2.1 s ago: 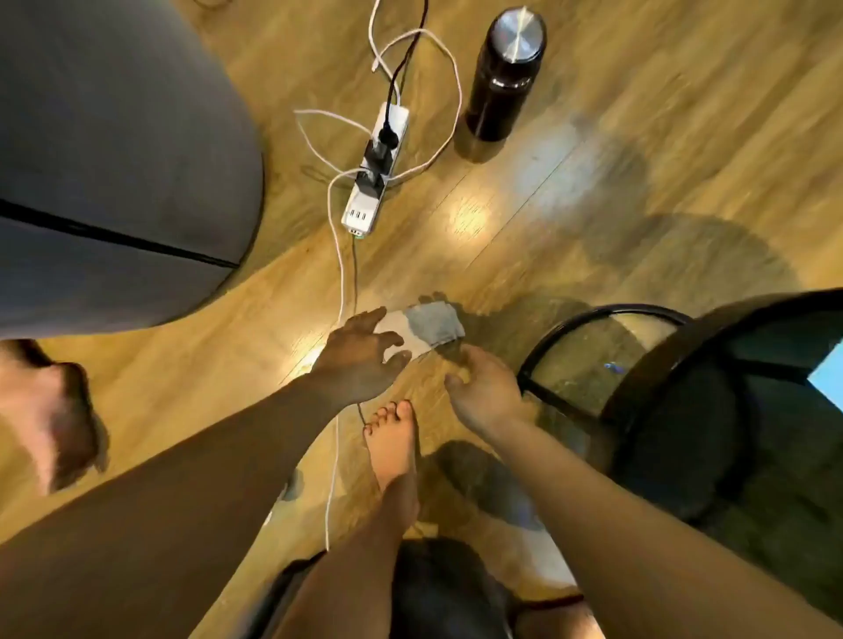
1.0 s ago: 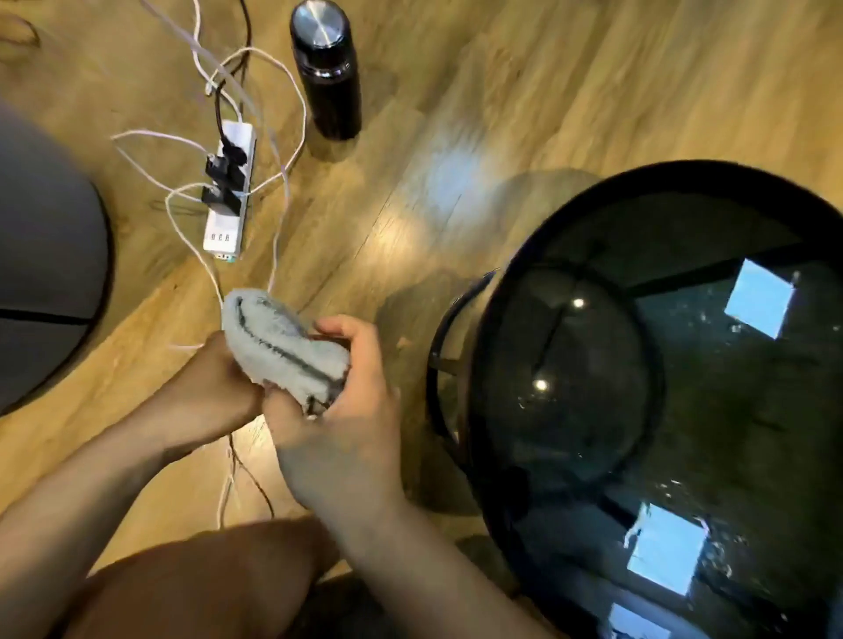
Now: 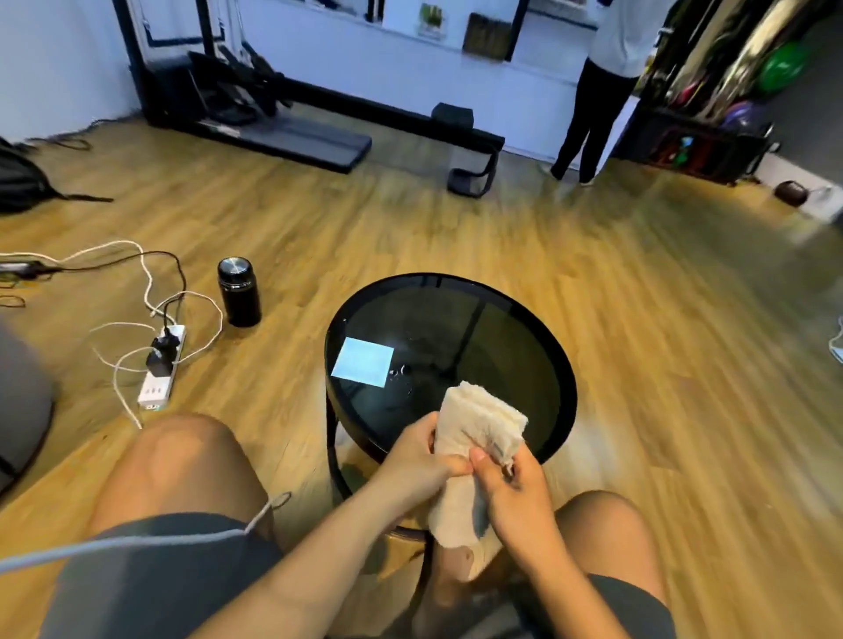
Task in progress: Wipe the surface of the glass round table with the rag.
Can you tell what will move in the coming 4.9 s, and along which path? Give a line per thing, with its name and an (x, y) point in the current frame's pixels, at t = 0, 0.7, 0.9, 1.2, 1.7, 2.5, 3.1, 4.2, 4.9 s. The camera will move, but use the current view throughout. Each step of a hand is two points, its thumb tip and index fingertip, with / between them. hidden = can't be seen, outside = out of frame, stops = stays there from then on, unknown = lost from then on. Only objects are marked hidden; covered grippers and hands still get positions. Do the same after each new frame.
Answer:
light grey cloth rag: (472, 455) (452, 417) (471, 417) (476, 434) (456, 441) (493, 413) (462, 432) (407, 428) (393, 417)
left hand: (478, 465)/(474, 427) (460, 415)/(455, 390) (477, 418)/(473, 392) (479, 431)/(475, 406) (451, 416)/(451, 407) (412, 372)/(418, 370) (396, 384)/(393, 356) (387, 369)/(383, 349) (385, 370)/(382, 350)
right hand: (474, 453)/(471, 427) (455, 407)/(459, 386) (475, 410)/(480, 391) (477, 424)/(484, 403) (464, 424)/(474, 401) (483, 407)/(492, 377) (444, 436)/(458, 432) (411, 431)/(421, 421) (367, 420)/(377, 416)

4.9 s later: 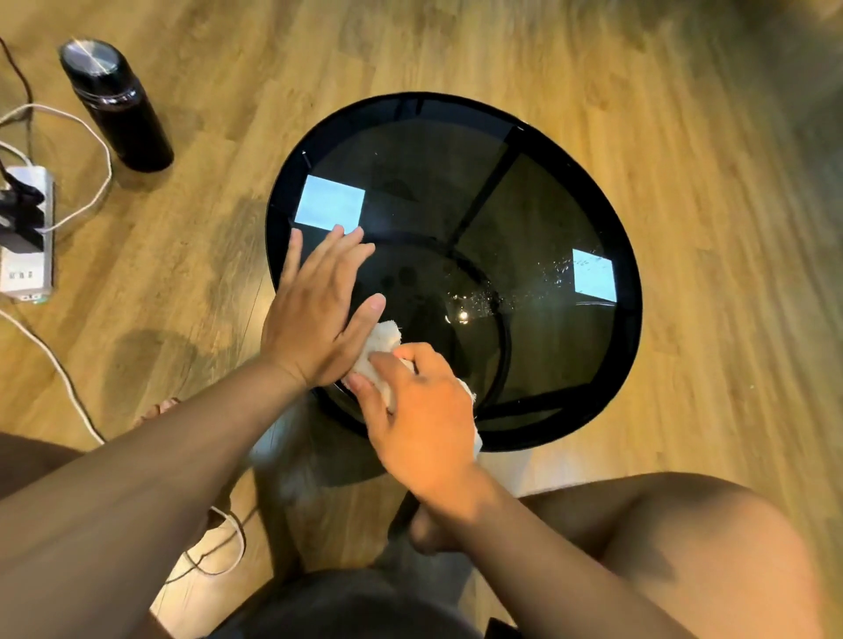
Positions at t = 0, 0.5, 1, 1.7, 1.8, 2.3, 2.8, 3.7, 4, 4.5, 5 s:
light grey cloth rag: (391, 369) (564, 325) (600, 348) (577, 346) (626, 340) (464, 339) (399, 327) (401, 343) (604, 294) (529, 295) (351, 300)
left hand: (377, 291)/(366, 248) (381, 292)/(371, 252) (382, 292)/(372, 253) (383, 294)/(370, 254) (381, 293)/(370, 254) (387, 294)/(373, 245) (383, 291)/(372, 234) (382, 291)/(369, 236) (383, 288)/(367, 236) (346, 252)/(329, 207) (345, 254)/(335, 208)
right hand: (351, 381)/(366, 365) (541, 325)/(553, 326) (592, 323)/(609, 314) (576, 326)/(595, 310) (616, 310)/(638, 306) (484, 328)/(491, 304) (390, 333)/(399, 319) (412, 349)/(413, 320) (593, 290)/(612, 279) (542, 296)/(553, 280) (329, 309)/(329, 302)

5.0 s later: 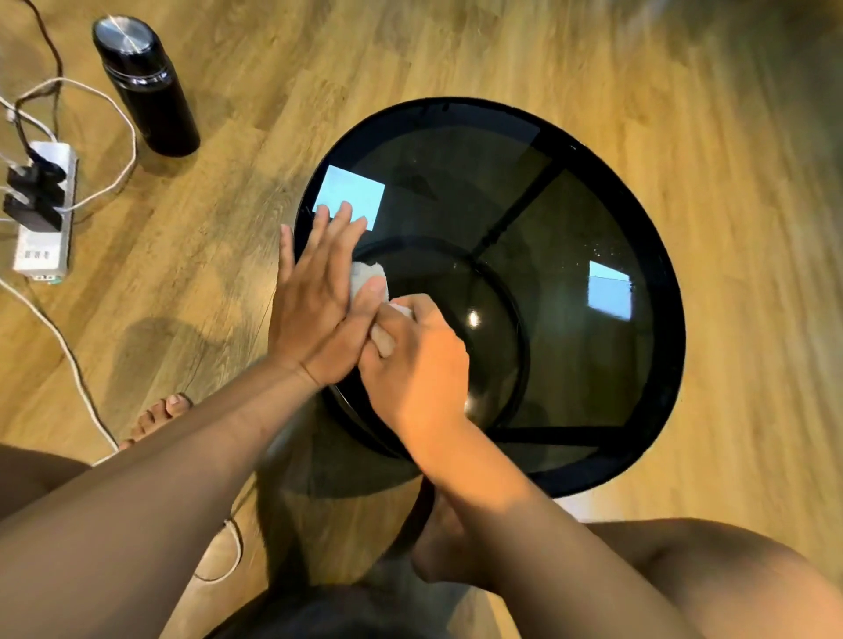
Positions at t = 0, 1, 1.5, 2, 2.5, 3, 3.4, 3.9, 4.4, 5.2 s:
light grey cloth rag: (379, 323) (581, 278) (354, 244) (588, 244) (592, 243) (339, 196) (641, 260) (493, 215) (507, 213) (346, 156)
left hand: (378, 273)/(370, 220) (377, 274)/(356, 215) (370, 266)/(348, 209) (375, 270)/(347, 208) (370, 270)/(347, 208) (377, 266)/(347, 203) (380, 272)/(353, 214) stops
right hand: (355, 332)/(355, 322) (574, 275)/(582, 264) (354, 276)/(353, 260) (577, 242)/(592, 243) (593, 249)/(610, 239) (333, 218)/(326, 197) (631, 243)/(640, 253) (511, 222)/(517, 211) (416, 183)/(416, 183) (350, 165)/(345, 151)

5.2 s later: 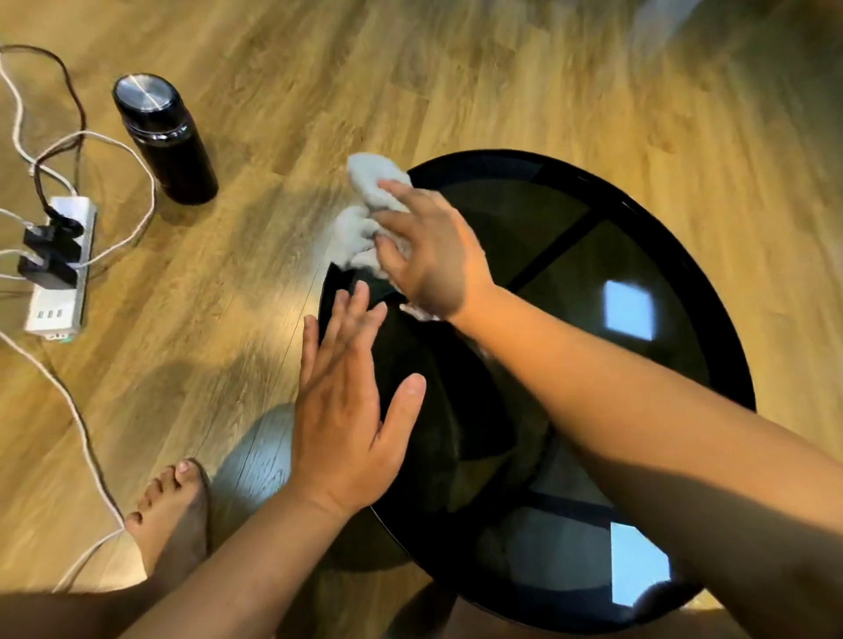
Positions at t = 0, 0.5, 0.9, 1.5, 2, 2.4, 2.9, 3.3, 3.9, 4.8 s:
light grey cloth rag: (371, 224) (477, 189) (495, 156) (694, 421) (666, 442) (438, 493) (375, 194) (448, 524) (450, 339) (501, 302)
left hand: (413, 367)/(383, 301) (411, 369)/(383, 302) (406, 370)/(381, 304) (404, 361)/(375, 298) (401, 361)/(375, 298) (393, 355)/(362, 290) (318, 300)/(309, 267) (331, 326)/(325, 292) (438, 371)/(414, 295) (458, 403)/(443, 327)
right hand: (376, 235)/(370, 218) (453, 219)/(457, 217) (523, 166)/(521, 163) (672, 453)/(669, 454) (686, 460)/(683, 430) (445, 540)/(444, 514) (379, 210)/(387, 169) (451, 496)/(438, 451) (460, 391)/(465, 347) (508, 321)/(516, 289)

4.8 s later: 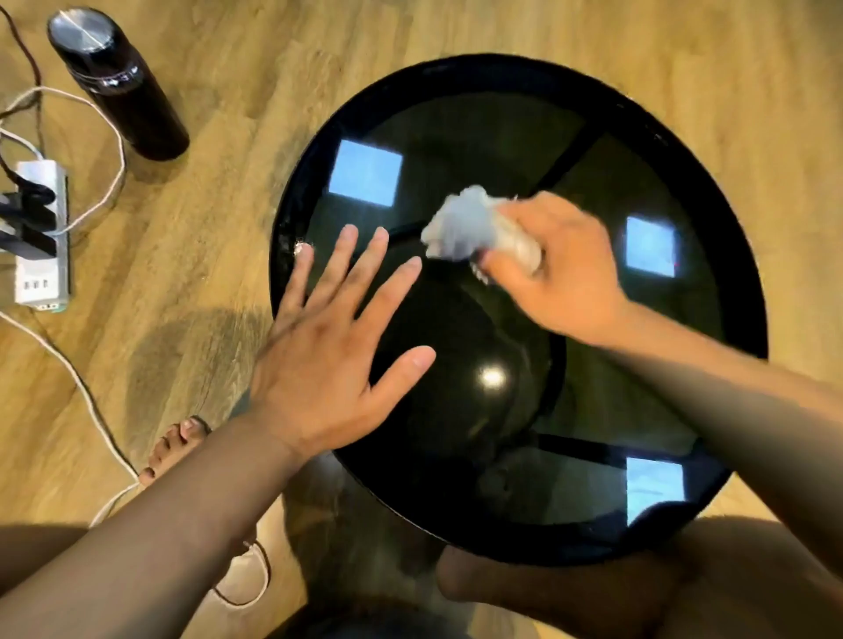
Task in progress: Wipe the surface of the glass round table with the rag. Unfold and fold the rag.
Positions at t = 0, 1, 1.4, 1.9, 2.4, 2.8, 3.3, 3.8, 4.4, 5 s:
light grey cloth rag: (477, 233) (561, 528) (606, 168) (708, 265) (379, 420) (500, 522) outside outside outside outside
left hand: (425, 344)/(410, 264) (430, 347)/(415, 266) (426, 346)/(415, 263) (420, 333)/(406, 250) (343, 333)/(348, 252) (541, 606)/(438, 455) outside unknown
right hand: (482, 252)/(494, 217) (562, 524)/(547, 473) (623, 176)/(630, 135) (719, 304)/(726, 286) (368, 445)/(381, 431) (595, 443)/(469, 397) outside outside/(591, 568) outside outside/(841, 566)

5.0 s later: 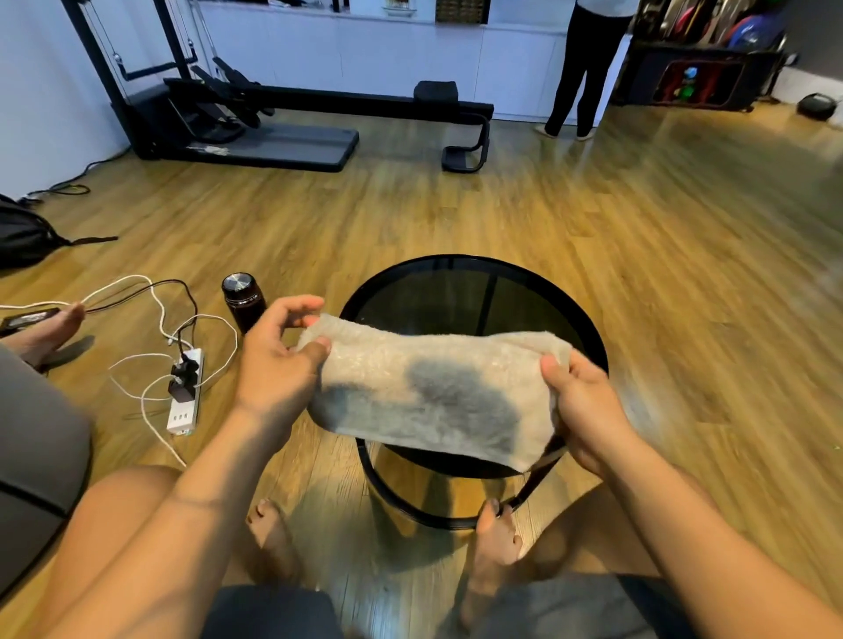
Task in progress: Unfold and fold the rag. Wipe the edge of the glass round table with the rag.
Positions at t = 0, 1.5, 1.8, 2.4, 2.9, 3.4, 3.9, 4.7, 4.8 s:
light grey cloth rag: (435, 393) (501, 408) (408, 378) (326, 373) (338, 321) (375, 472) (352, 446) (492, 501) (580, 465)
left hand: (323, 341)/(326, 299) (486, 409)/(485, 421) (316, 356)/(326, 361) (272, 383)/(293, 369) (262, 379)/(293, 365) (274, 373)/(310, 364) (288, 357)/(318, 360) (370, 362)/(370, 354) (422, 378)/(419, 361)
right hand: (535, 360)/(518, 353) (486, 385)/(501, 370) (405, 389)/(407, 359) (331, 373)/(326, 369) (330, 324)/(338, 315) (386, 457)/(384, 449) (376, 447)/(375, 435) (532, 500)/(513, 487) (618, 485)/(590, 460)

